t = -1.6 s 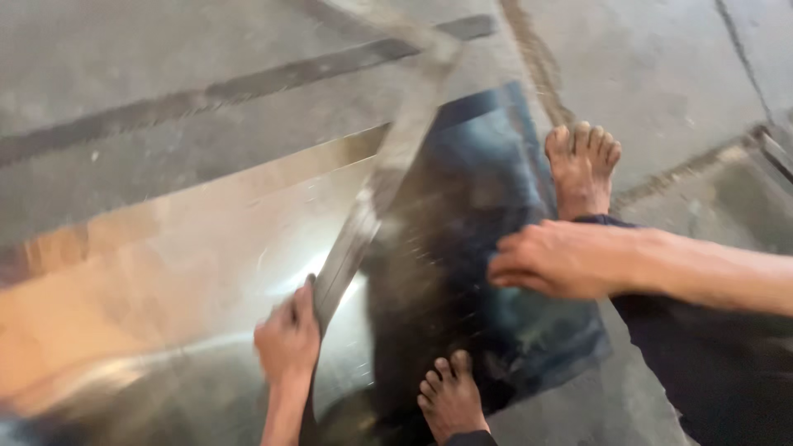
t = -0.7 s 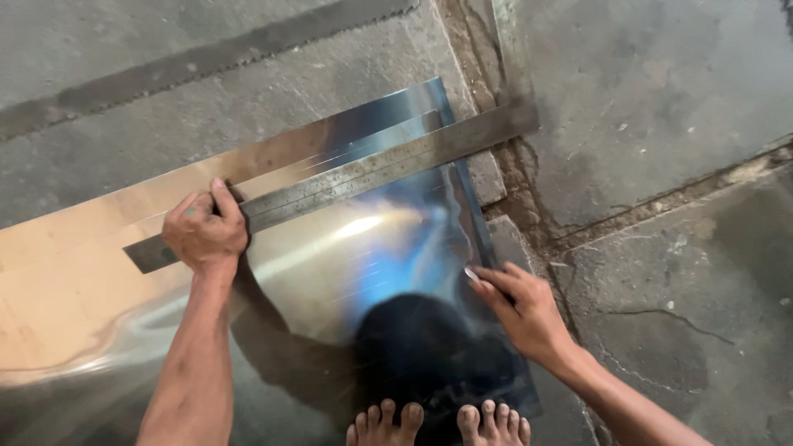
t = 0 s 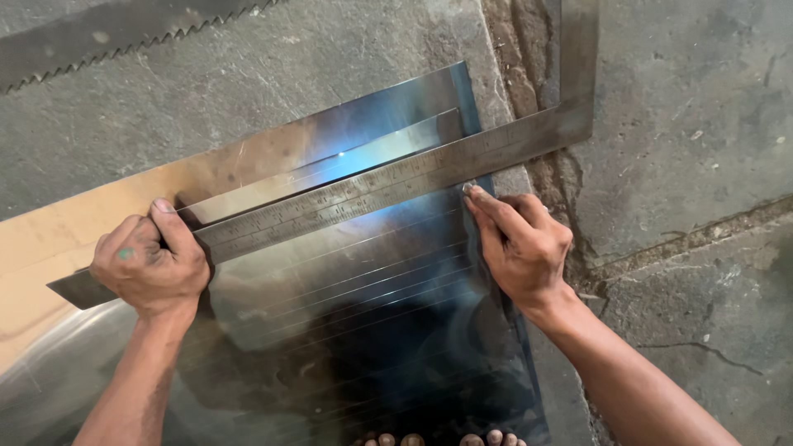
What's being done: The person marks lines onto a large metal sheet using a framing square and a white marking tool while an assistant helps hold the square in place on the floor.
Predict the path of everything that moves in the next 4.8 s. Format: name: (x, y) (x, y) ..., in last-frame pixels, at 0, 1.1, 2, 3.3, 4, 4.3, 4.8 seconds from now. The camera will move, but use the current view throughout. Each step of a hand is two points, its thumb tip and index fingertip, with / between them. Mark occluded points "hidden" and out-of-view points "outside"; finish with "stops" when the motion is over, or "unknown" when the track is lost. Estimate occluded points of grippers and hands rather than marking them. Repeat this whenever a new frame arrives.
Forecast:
steel framing square: (341, 201) (333, 201) (403, 355) (407, 347) (405, 347) (442, 329) (484, 305)
white marking tool: (468, 190) (452, 197) outside hidden (496, 357) outside (630, 442)
left hand: (158, 213)/(175, 229) (160, 209)/(174, 225) (264, 380)/(269, 401) (262, 370)/(265, 393) (264, 367)/(266, 390) (281, 361)/(282, 377) (544, 383)/(513, 366)
right hand: (475, 200)/(475, 184) (456, 204)/(464, 199) outside (521, 424)/(521, 414) (506, 388)/(505, 374) outside (573, 425)/(592, 431)

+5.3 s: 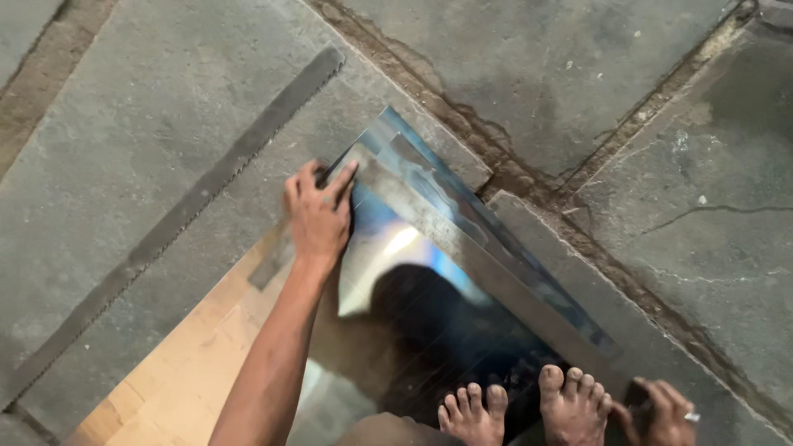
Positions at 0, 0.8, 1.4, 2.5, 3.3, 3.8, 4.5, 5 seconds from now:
steel framing square: (486, 270) (477, 264) (473, 262) (454, 251) (463, 252) (485, 255) stops
left hand: (346, 189)/(353, 164) (350, 188)/(372, 159) (342, 186)/(369, 159) (408, 212)/(368, 152) (411, 209)/(374, 157) (348, 183)/(363, 154) (357, 177)/(374, 149) (357, 174)/(373, 146)
right hand: (616, 398)/(644, 378) (605, 416)/(632, 387) (604, 412)/(629, 386) (457, 224)/(435, 197) (590, 354)/(566, 310) (612, 406)/(637, 377) stops

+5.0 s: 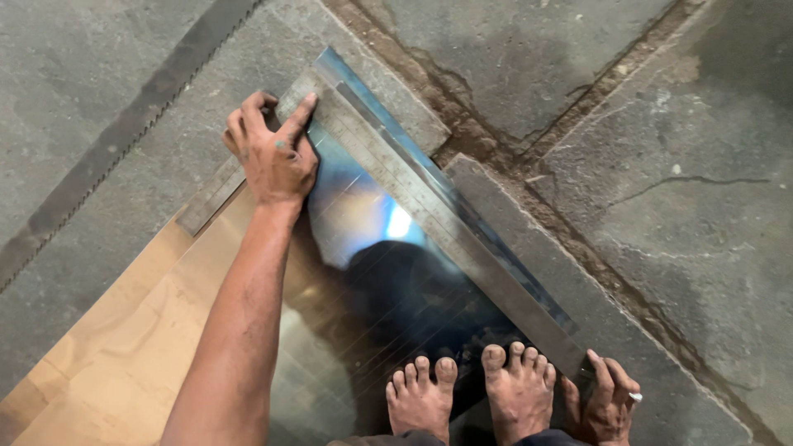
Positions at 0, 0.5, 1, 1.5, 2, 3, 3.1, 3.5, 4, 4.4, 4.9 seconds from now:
steel framing square: (444, 225) (453, 233) (443, 228) (439, 235) (441, 240) (505, 179) (579, 92) (254, 264) (225, 256) (237, 246) (225, 252)
white marking tool: (634, 396) (637, 397) (634, 391) hidden hidden (604, 286) (620, 248) (354, 378) (360, 311) (372, 287) (300, 208)
left hand: (298, 132)/(315, 98) (295, 133)/(317, 104) (292, 135)/(313, 104) (370, 170)/(304, 104) (360, 158)/(309, 104) (409, 32)/outside (497, 77)/outside (255, 298)/(220, 283) (239, 270)/(212, 247) stops
right hand: (566, 380)/(593, 354) (569, 381)/(596, 354) (569, 378)/(593, 353) (517, 279)/(507, 254) (428, 188)/(397, 148) (566, 286)/(578, 299) (584, 254)/(581, 265) (352, 404)/(354, 373) (361, 313)/(353, 304) (376, 295)/(364, 267) (306, 214)/(297, 204)

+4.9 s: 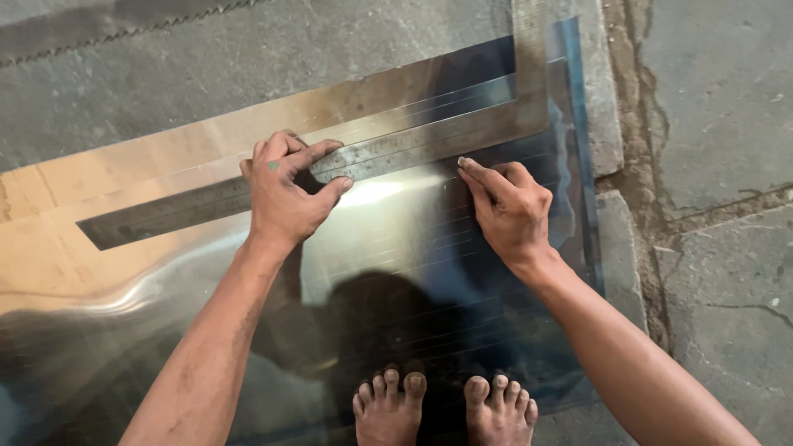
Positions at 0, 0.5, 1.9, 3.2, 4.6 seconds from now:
steel framing square: (347, 164) (344, 167) (385, 302) (471, 166) (466, 272)
white marking tool: (463, 162) (460, 161) (504, 345) (567, 399) outside
left hand: (350, 189)/(339, 150) (353, 190)/(340, 152) (399, 318)/(389, 290) (474, 219)/(458, 204) (388, 108)/(430, 88)
right hand: (464, 172)/(464, 156) (458, 168)/(466, 166) (503, 355)/(503, 342) outside/(506, 373) (487, 442)/(528, 434)

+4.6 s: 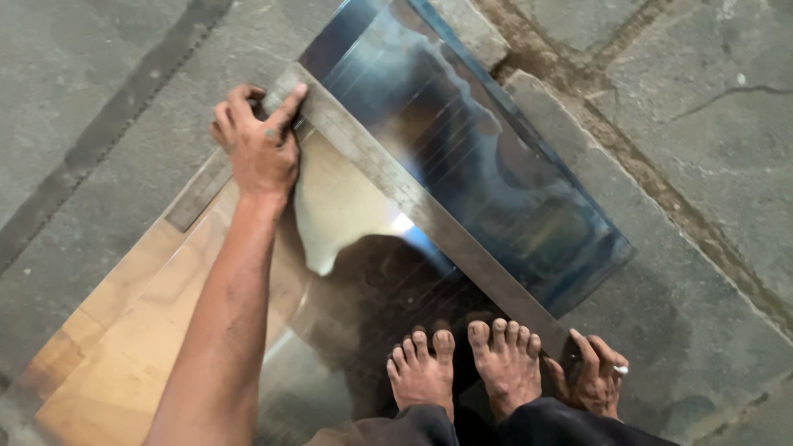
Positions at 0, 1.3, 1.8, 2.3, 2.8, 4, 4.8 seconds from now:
steel framing square: (431, 221) (432, 219) (423, 219) (423, 217) (418, 204) (268, 203) (259, 189)
white marking tool: (619, 369) (621, 373) hidden hidden hidden (333, 93) (324, 77)
left hand: (284, 126)/(301, 91) (286, 133)/(302, 95) (283, 128)/(303, 92) (359, 166)/(299, 85) (344, 153)/(271, 49) (234, 271)/(199, 261) (158, 319)/(128, 301)
right hand: (548, 359)/(577, 333) (548, 363)/(576, 338) (585, 324)/(592, 293) (378, 136)/(343, 99) (514, 261)/(509, 234) (341, 146)/(334, 82) (327, 127)/(323, 67)

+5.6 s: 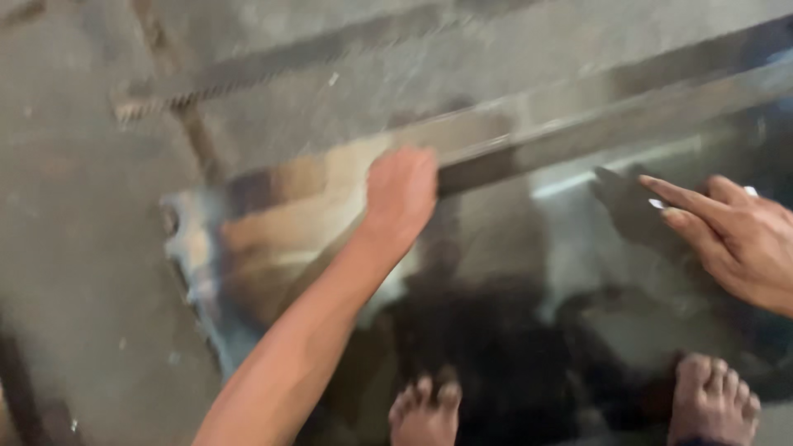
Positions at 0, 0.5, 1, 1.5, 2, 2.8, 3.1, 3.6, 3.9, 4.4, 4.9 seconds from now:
steel framing square: (607, 130) (550, 149) (534, 147) (542, 158) (203, 270) (227, 250) (207, 255) (205, 260) (196, 262) (190, 264) (190, 265)
white marking tool: (658, 204) (393, 226) (389, 218) (461, 205) (306, 211) (321, 207) (318, 208) (221, 303) (190, 288) stops
left hand: (424, 176)/(420, 179) (412, 205)/(409, 171) (414, 201)/(412, 166) (387, 215)/(368, 185) (109, 265)/(110, 286) (118, 269)/(128, 286) (123, 257)/(135, 278) (105, 256)/(115, 273) stops
right hand: (670, 215)/(649, 178) (393, 236)/(394, 227) (388, 224)/(388, 214) (449, 247)/(472, 207) (304, 240)/(316, 199) (314, 236)/(323, 197) (310, 241)/(320, 202) (223, 309)/(225, 287) (195, 297)/(190, 286) stops

